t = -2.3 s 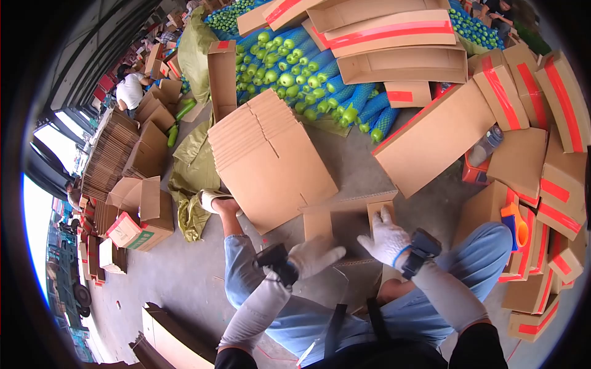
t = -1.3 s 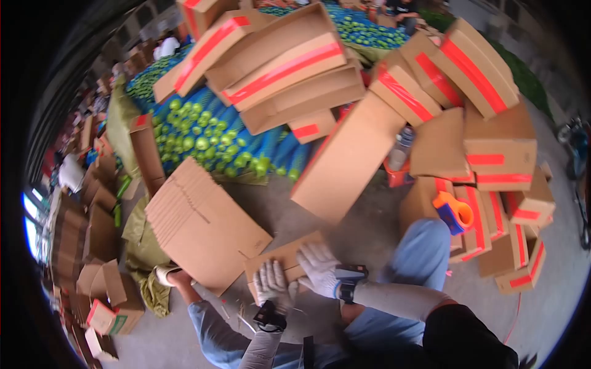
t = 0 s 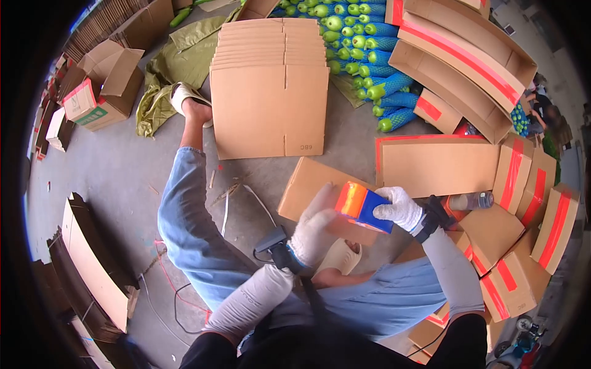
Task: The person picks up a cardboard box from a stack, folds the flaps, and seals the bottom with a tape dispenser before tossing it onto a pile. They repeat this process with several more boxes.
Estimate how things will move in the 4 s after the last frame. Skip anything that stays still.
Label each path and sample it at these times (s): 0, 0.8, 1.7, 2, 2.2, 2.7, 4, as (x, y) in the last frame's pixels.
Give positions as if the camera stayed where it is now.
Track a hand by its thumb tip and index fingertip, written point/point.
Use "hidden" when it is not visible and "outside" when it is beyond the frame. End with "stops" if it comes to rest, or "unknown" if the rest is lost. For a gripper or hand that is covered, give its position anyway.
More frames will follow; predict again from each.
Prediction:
blue and orange tape dispenser: (364, 207) (358, 199) (358, 201) (354, 198) (402, 222) (388, 226) (460, 282)
small brown cardboard box: (328, 198) (328, 198) (337, 202) (357, 207) (362, 203) (374, 198) (388, 241)
left hand: (342, 219)/(333, 193) (231, 157)/(241, 155) (286, 177)/(278, 170) (318, 176)/(316, 151) (318, 174)/(311, 148) (313, 175)/(301, 156) (284, 201)/(281, 178)
right hand: (372, 215)/(367, 206) (360, 203)/(364, 198) (364, 202)/(367, 200) (358, 197)/(368, 197) (404, 219)/(414, 222) (381, 216)/(390, 214) (376, 231)/(388, 222)

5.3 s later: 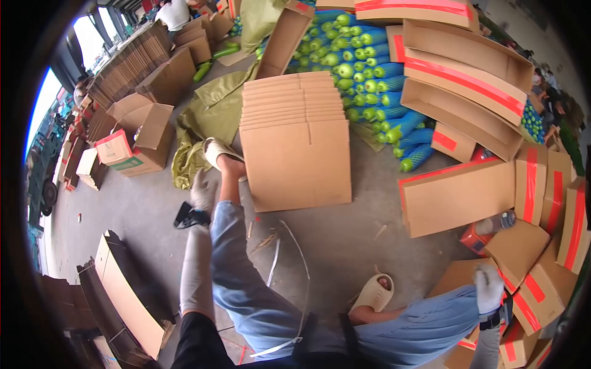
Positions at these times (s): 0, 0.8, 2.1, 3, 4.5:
small brown cardboard box: (297, 164) (296, 170) (373, 254) (355, 243) (373, 243)
left hand: (215, 182)/(202, 169) (261, 167)/(259, 162) (323, 268)/(320, 257) (308, 246)/(316, 229) (363, 235)/(357, 207)
right hand: (480, 273)/(479, 269) (338, 187)/(349, 177) (416, 251)/(420, 244) (369, 261)/(369, 257) (492, 303)/(484, 306)

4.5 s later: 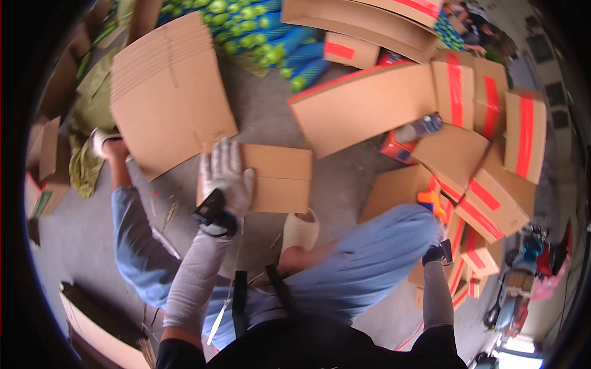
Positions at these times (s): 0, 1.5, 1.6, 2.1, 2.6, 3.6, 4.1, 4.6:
blue and orange tape dispenser: (432, 207) (277, 168) (274, 167) (262, 166) (263, 168) (326, 193) (349, 168) (428, 204)
small brown cardboard box: (259, 179) (228, 183) (228, 183) (228, 183) (246, 181) (278, 168) (283, 178) (279, 193)
left hand: (249, 172)/(232, 142) (257, 183)/(252, 153) (226, 160)/(249, 151) (163, 165)/(172, 161) (205, 162)/(200, 155) (217, 154)/(211, 144) (215, 152)/(214, 145) (210, 161)/(210, 155)
right hand: (437, 214)/(429, 218) (279, 174)/(277, 169) (275, 174)/(274, 167) (256, 170)/(270, 164) (257, 167)/(272, 165) (319, 188)/(330, 185) (358, 167)/(371, 168) (446, 203)/(454, 200)

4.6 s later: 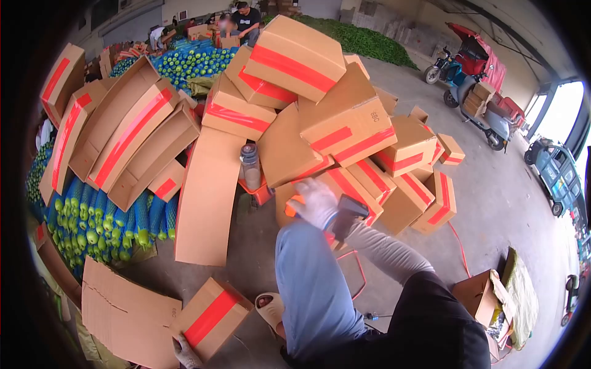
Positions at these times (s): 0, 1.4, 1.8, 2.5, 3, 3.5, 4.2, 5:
small brown cardboard box: (211, 318) (464, 119) (443, 275) stops
small brown cardboard box: (134, 323) (134, 323) (134, 323) (134, 323) (147, 326) (195, 325) (183, 342) (183, 355)
left hand: (177, 335)/(176, 331) (168, 357)/(161, 353) (175, 326)/(164, 319) (141, 340)/(121, 334) (131, 342)/(117, 336) (238, 366)/(216, 349) outside outside/(186, 368)
right hand: (291, 204)/(296, 191) (430, 130)/(436, 117) (415, 210)/(410, 205) (343, 236)/(337, 233) (250, 244)/(242, 241) (183, 304)/(193, 284) (181, 301)/(182, 290) (208, 355)/(201, 339)

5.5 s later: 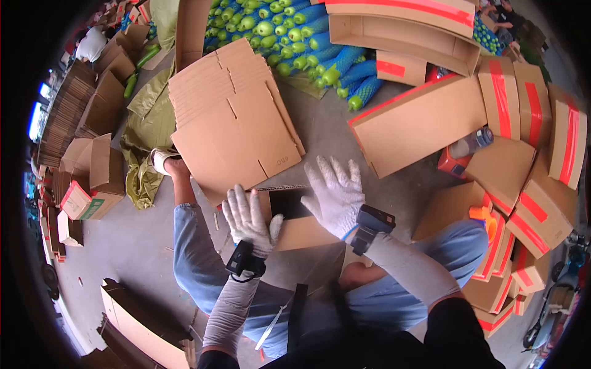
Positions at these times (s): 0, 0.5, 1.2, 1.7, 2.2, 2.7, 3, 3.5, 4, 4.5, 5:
blue and orange tape dispenser: (484, 221) (484, 221) (354, 199) (324, 210) (304, 207) (292, 209) (290, 210) (408, 203) (352, 203) (484, 225) (485, 230)
small brown cardboard box: (295, 217) (326, 212) (294, 217) (261, 233) (261, 233) (303, 214) (298, 224) (316, 207) (310, 209) (312, 216) (335, 247)
left hand: (279, 215)/(249, 188) (291, 207)/(277, 181) (291, 205)/(275, 180) (313, 225)/(284, 197) (194, 215)/(205, 205) (246, 215)/(254, 213) (253, 207)/(238, 195) (257, 204)/(249, 193) (250, 203)/(253, 200) (257, 204)/(261, 203) (266, 238)/(257, 217)
right hand: (306, 202)/(312, 167) (466, 229)/(469, 223) (370, 215)/(359, 191) (330, 214)/(326, 206) (305, 216)/(312, 204) (290, 215)/(302, 202) (284, 216)/(306, 200) (402, 203)/(416, 196) (349, 202)/(360, 199) (484, 230)/(491, 234) (357, 244)/(362, 223)

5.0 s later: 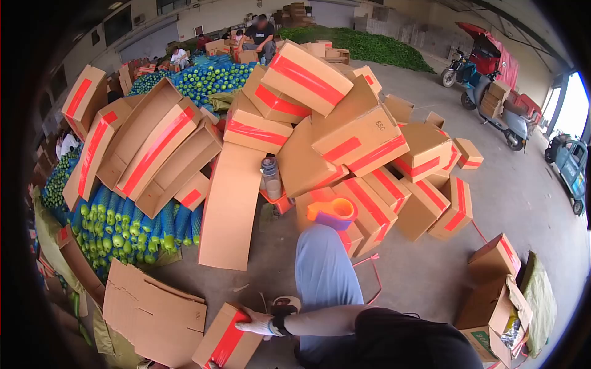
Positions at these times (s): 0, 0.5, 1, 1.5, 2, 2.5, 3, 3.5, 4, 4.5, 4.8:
small brown cardboard box: (228, 339) (408, 72) (411, 96) hidden hidden hidden hidden hidden hidden hidden hidden
small brown cardboard box: (168, 327) (168, 327) (168, 327) (165, 331) (150, 329) (217, 314) (213, 323) (209, 352) (211, 362) (212, 345) (202, 338)
left hand: (198, 361)/(189, 355) (304, 149)/(285, 99) (165, 351)/(154, 348) (156, 349)/(148, 355) (147, 352)/(139, 345) (256, 356)/(247, 344) (248, 357)/(233, 355) (204, 364)/(196, 363) (202, 356)/(199, 356) outside/(218, 361) (203, 356)/(197, 356)
right hand: (234, 327)/(241, 311) (446, 134)/(441, 130) (403, 169)/(399, 168) (224, 317)/(223, 312) (207, 317)/(207, 308) (190, 281)/(196, 275) (177, 290)/(181, 285) (234, 334)/(238, 331) (225, 346)/(207, 328) (221, 340)/(210, 333) (220, 332)/(223, 330)

